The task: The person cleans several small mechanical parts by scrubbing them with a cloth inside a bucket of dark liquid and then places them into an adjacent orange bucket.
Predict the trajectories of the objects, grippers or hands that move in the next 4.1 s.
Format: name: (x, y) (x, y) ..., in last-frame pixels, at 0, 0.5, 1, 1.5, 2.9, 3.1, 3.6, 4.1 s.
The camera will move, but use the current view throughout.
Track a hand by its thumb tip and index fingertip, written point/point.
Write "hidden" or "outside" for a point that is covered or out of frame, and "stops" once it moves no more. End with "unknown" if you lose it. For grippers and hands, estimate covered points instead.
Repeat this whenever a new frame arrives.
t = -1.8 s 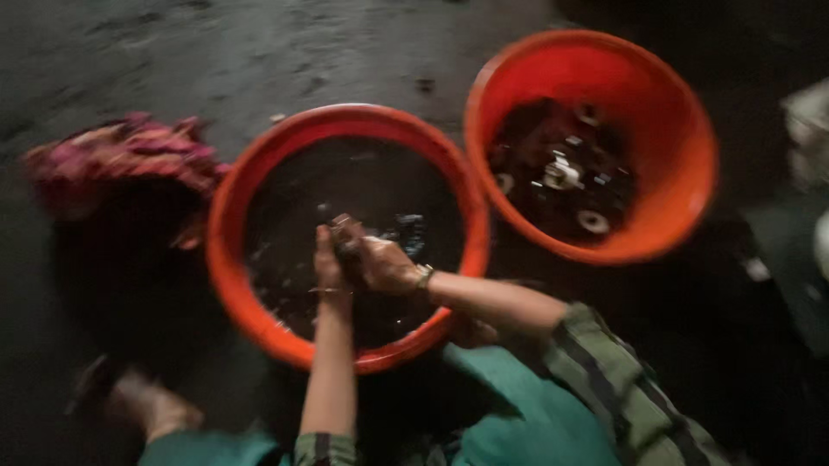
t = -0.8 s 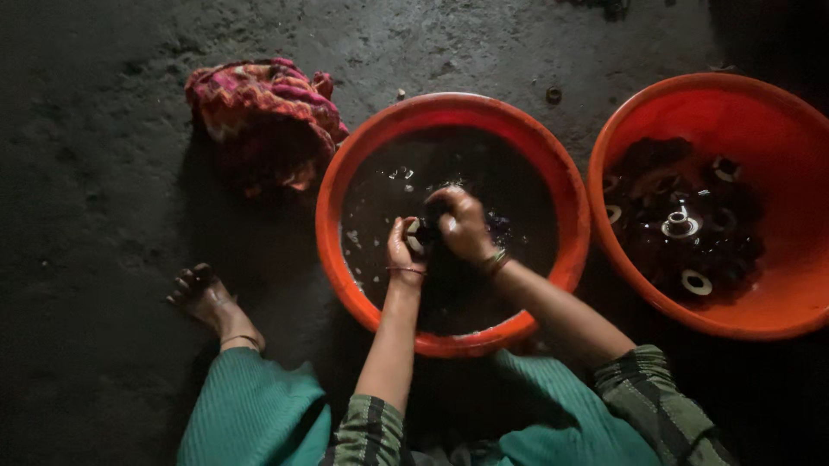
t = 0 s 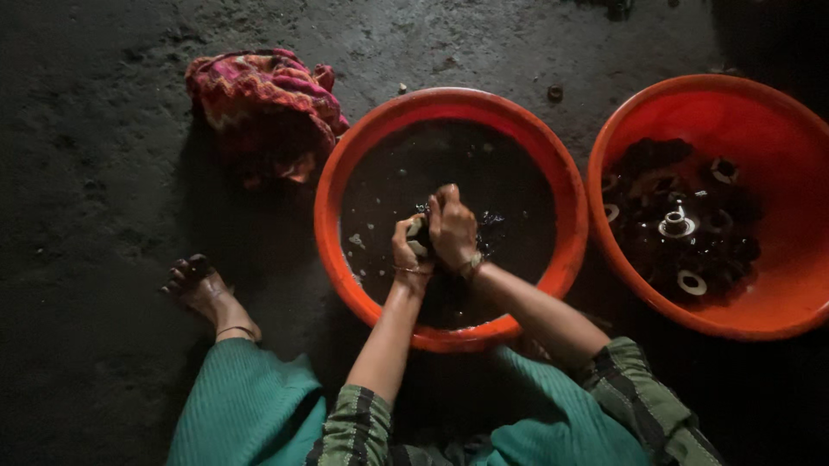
dark blue cloth: (433, 228) (442, 219) (446, 197) (437, 228) (472, 220) (472, 220) (472, 220) (462, 199)
notched round metal part: (417, 234) (411, 231) (415, 218) (415, 228) (620, 159) hidden hidden hidden
left hand: (408, 222)/(424, 218) (393, 220)/(408, 215) (393, 212)/(398, 198) (401, 214)/(421, 208) (410, 229)/(391, 215) (417, 248)/(395, 235) (416, 253)/(410, 253) (415, 255)/(414, 256)
right hand: (431, 195)/(437, 197) (452, 192)/(458, 194) (457, 206)/(456, 180) (423, 242)/(410, 224) (548, 156)/(561, 140) (579, 149)/(591, 136) (475, 207)/(472, 182) (474, 226)/(478, 186)

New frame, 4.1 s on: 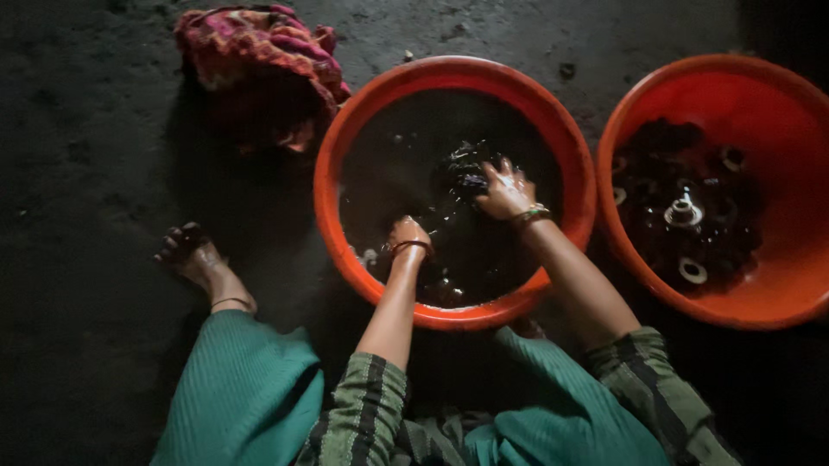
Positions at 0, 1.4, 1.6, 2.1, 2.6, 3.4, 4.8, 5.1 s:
dark blue cloth: (466, 175) (494, 163) (483, 169) (468, 176) (474, 180) (478, 170) (442, 188) (449, 192)
flanged metal hub: hidden hidden hidden hidden hidden (392, 219) (433, 200) (433, 191)
left hand: (415, 231)/(415, 233) (453, 231)/(456, 226) (460, 285)/(466, 266) (444, 306)/(445, 285) (410, 282)/(418, 253) (401, 223)/(399, 212) (421, 180)/(425, 194) (416, 178)/(418, 187)
right hand: (477, 203)/(481, 161) (508, 157)/(502, 148) (480, 169)/(479, 157) (462, 210)/(452, 185) (466, 210)/(453, 187) (477, 174)/(474, 171) (442, 184)/(439, 191) (456, 195)/(445, 189)

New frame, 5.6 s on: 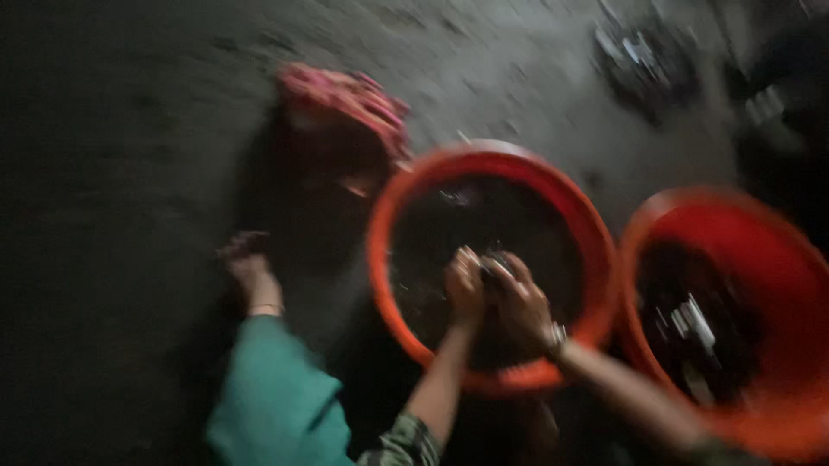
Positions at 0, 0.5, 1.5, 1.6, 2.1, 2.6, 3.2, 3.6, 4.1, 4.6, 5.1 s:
dark blue cloth: (499, 268) (491, 256) (473, 246) (468, 246) (464, 253) (470, 252) (477, 279) (484, 278) (491, 282) (487, 290) (477, 304)
flanged metal hub: (483, 269) (478, 262) hidden hidden hidden hidden hidden hidden hidden hidden (452, 298)
left hand: (472, 255)/(476, 263) (471, 242)/(467, 255) (459, 238)/(452, 252) (456, 237)/(447, 250) (451, 246)/(440, 249) (458, 255)/(443, 254) (459, 261)/(443, 263) (463, 256)/(441, 254) (477, 259)/(451, 251) (475, 273)/(452, 268) (469, 297)/(453, 295)
right hand: (498, 284)/(495, 265) (489, 250)/(491, 241) (476, 252)/(479, 239) (471, 251)/(475, 240) (463, 258)/(470, 242) (468, 259)/(471, 242) (496, 292)/(499, 285) (479, 333)/(479, 320) (488, 332)/(484, 324) (486, 342)/(490, 343) (478, 369)/(485, 368)

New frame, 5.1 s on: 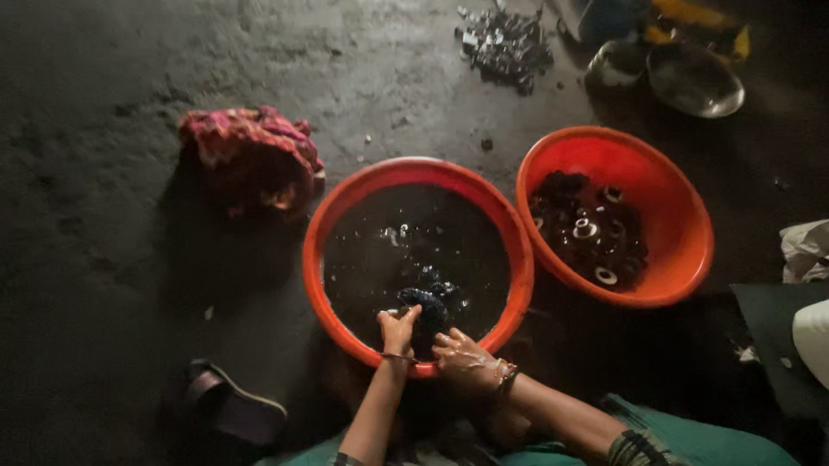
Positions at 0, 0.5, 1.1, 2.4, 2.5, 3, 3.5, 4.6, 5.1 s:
dark blue cloth: (426, 311) (428, 315) (435, 315) (417, 276) (418, 276) (431, 271) (473, 295) (433, 296) (439, 294)
flanged metal hub: (404, 312) (402, 317) (408, 318) hidden hidden (399, 272) (392, 285) (430, 313) (429, 292)
left hand: (419, 306)/(404, 309) (414, 319)/(407, 318) (427, 310)/(412, 305) (403, 277)/(404, 287) (407, 281)/(405, 291) (418, 278)/(406, 265) (377, 289)/(389, 277) (424, 298)/(430, 304) (419, 282)/(422, 288)
right hand: (443, 372)/(450, 369) (442, 323)/(450, 321) (450, 312)/(449, 283) (423, 273)/(418, 279) (421, 272)/(414, 278) (446, 264)/(444, 258) (506, 254)/(508, 250) (434, 306)/(434, 302) (441, 283)/(437, 287)

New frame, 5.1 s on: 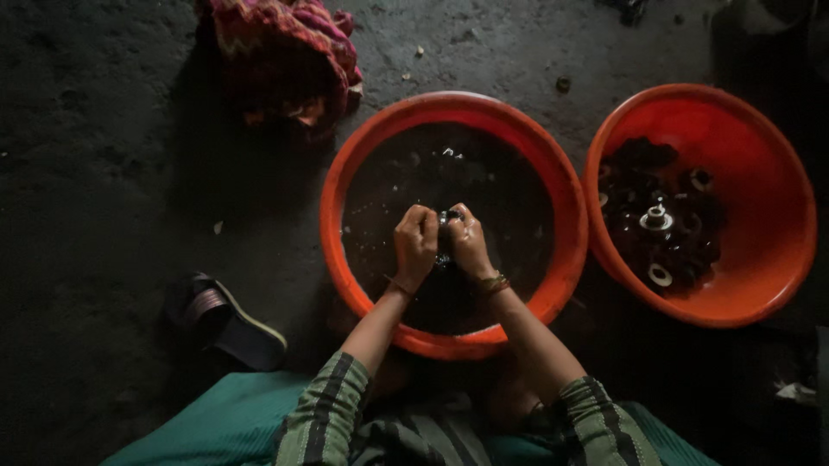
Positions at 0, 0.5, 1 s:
flanged metal hub: (437, 227) (429, 232) (424, 243)
right hand: (452, 220)/(447, 222) (440, 227)/(442, 227) (430, 239)/(433, 233)

